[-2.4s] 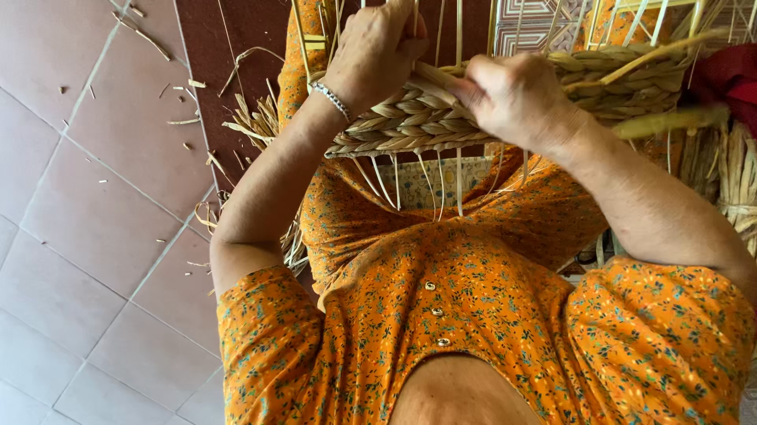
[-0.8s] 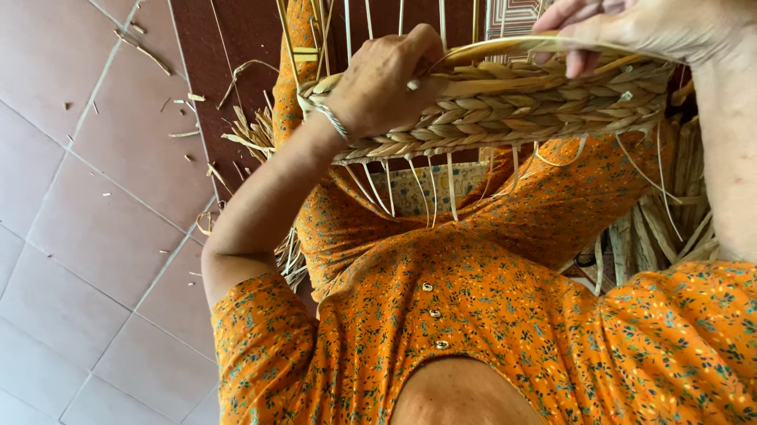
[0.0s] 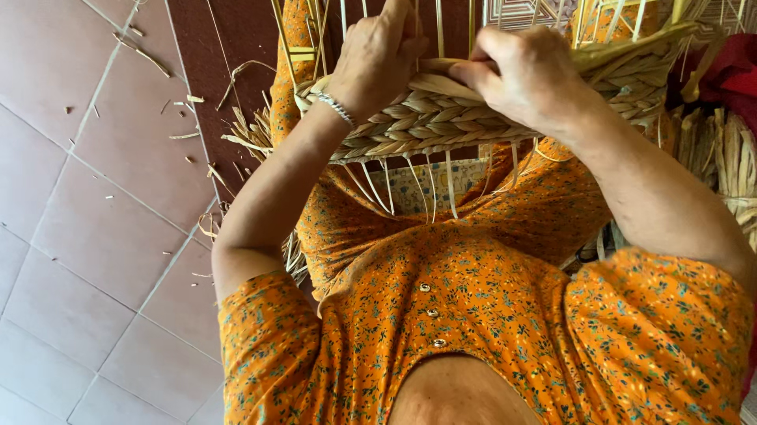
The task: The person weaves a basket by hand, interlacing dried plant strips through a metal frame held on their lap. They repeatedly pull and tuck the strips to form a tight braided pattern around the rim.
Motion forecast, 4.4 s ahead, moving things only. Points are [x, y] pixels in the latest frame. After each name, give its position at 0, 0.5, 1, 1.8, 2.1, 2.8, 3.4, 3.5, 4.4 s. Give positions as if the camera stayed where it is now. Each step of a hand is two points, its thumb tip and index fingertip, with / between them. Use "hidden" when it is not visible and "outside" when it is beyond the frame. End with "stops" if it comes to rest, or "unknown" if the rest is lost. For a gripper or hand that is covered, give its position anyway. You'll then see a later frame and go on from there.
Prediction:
woven basket on metal frame: [479, 109] [477, 112] [490, 108] [482, 112] [477, 108] [483, 101] [473, 103] [471, 103] [456, 94]
left hand: [416, 38]/[407, 5] [427, 40]/[425, 38] [463, 93]/[439, 71] [447, 27]/outside [439, 32]/[454, 2] [445, 32]/outside [456, 31]/[459, 17] [451, 38]/[447, 24] [277, 51]/[282, 42]
right hand: [458, 74]/[481, 69] [512, 91]/[527, 89] [501, 33]/[524, 29] [476, 71]/[508, 69] [512, 116]/[538, 90] unknown

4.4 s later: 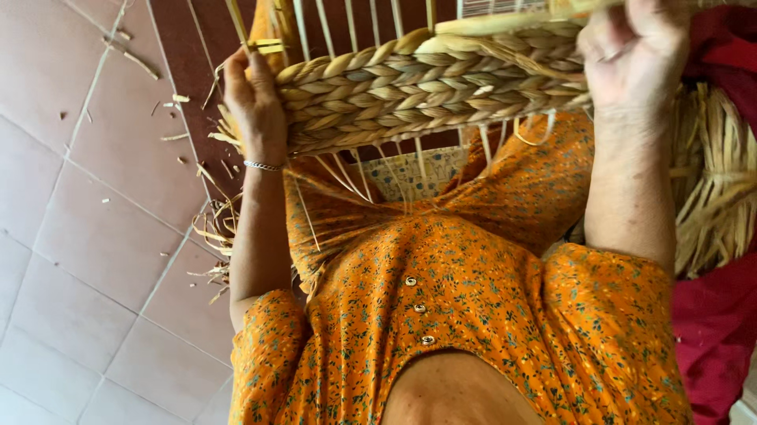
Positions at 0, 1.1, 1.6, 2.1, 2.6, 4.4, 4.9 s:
woven basket on metal frame: [438, 85] [412, 99] [409, 101] [405, 104] [416, 105] [433, 113] [440, 106]
left hand: [254, 57]/[258, 47] [231, 37]/[217, 14] [404, 36]/[413, 34] [427, 77]/[407, 72] [437, 60]/[427, 50] [430, 76]/[434, 71] [434, 75]/[429, 68]
right hand: outside/[622, 12] [542, 95]/[553, 99] [498, 78]/[510, 80] [483, 32]/[496, 38] [451, 61]/[474, 56] unknown

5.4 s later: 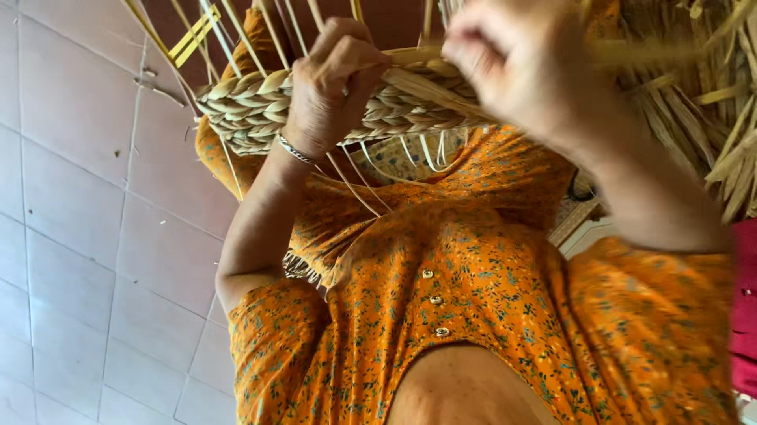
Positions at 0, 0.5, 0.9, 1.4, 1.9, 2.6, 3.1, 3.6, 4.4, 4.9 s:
woven basket on metal frame: [378, 100] [377, 93] [373, 96] [375, 97] [368, 95] [370, 92] [376, 93] [369, 86] [368, 89] [362, 90]
dried plant strip: [627, 53] [566, 33] [577, 46] [455, 36] [525, 126] [462, 80] [510, 43] [494, 14] [491, 106] [509, 64]
left hand: [390, 64]/[378, 59] [385, 64]/[371, 61] [383, 26]/outside [407, 74]/[420, 40] [411, 34]/[411, 26] [426, 3]/outside [435, 59]/[456, 25] [447, 35]/[447, 9] [446, 7]/outside [452, 17]/[455, 22]
right hand: [450, 36]/[469, 44] [402, 52]/[416, 49] [433, 90]/[456, 73] [478, 32]/[491, 13] [489, 34]/[493, 18] [475, 83]/[510, 58] [526, 41]/[540, 32] [530, 8]/outside [473, 50]/[501, 51] [534, 83]/[546, 78]

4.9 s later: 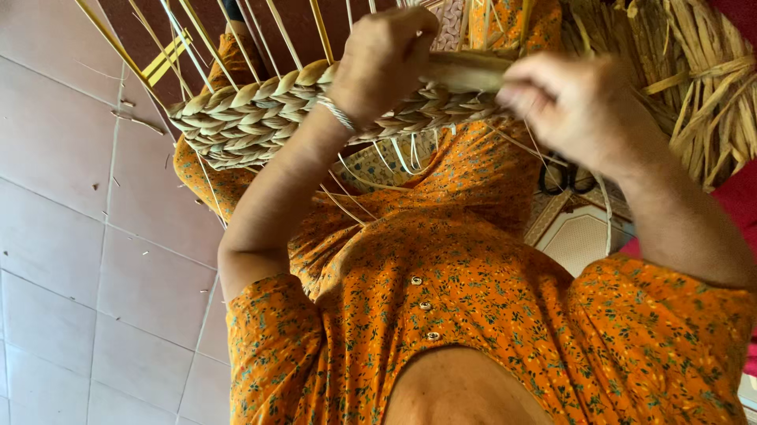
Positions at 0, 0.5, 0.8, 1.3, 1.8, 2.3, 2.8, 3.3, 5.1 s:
dried plant strip: [479, 73] [490, 55] [496, 45] [468, 67] [513, 70] [497, 74] [479, 52] [487, 49] [536, 94]
left hand: [424, 33]/[427, 38] [449, 76]/[430, 66] [440, 51]/[437, 44] [419, 48]/[420, 47] [428, 46]/[419, 6] [420, 38]/[442, 15] [465, 92]/[455, 63] [457, 60]/[458, 50] [468, 40]/[470, 33]

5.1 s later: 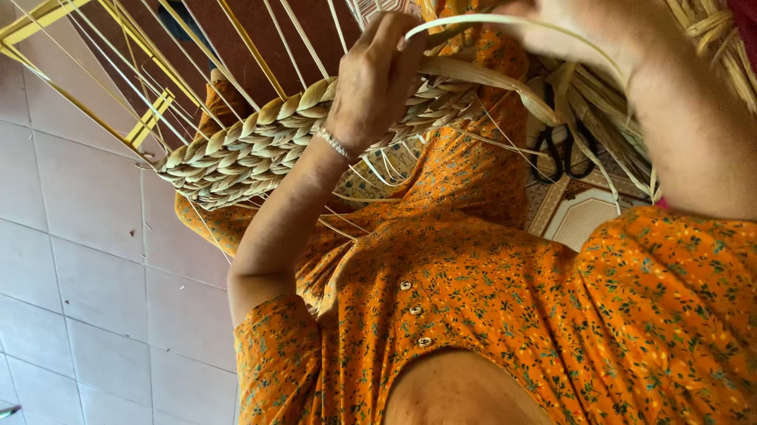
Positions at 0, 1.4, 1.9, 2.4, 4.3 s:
woven basket on metal frame: [307, 128] [307, 130] [305, 129] [300, 125] [305, 105]
dried plant strip: [497, 80] [502, 21] [445, 14] [437, 8] [479, 28]
left hand: [418, 39]/[419, 31] [439, 34]/[433, 38] [433, 29]/[421, 23] [428, 60]/[432, 32] [150, 157]/[172, 159]
right hand: [474, 35]/[475, 25] [565, 14]/[563, 6] [458, 29]/[453, 25] [453, 23]/[454, 15] outside

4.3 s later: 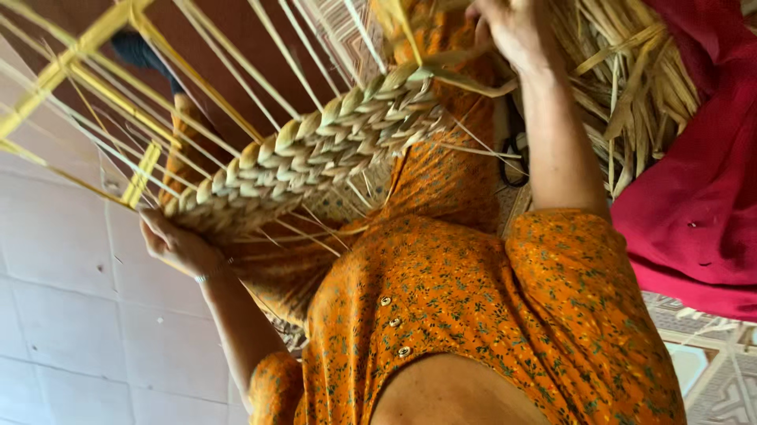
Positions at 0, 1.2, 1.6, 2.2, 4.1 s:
woven basket on metal frame: [296, 142] [273, 121] [268, 129] [261, 142] [293, 145]
dried plant strip: [455, 57] outside outside outside [473, 26]
left hand: [141, 211]/[163, 210] [118, 210]/[147, 208] [207, 148]/[201, 147] [422, 70]/[417, 22] [430, 14]/[422, 23]

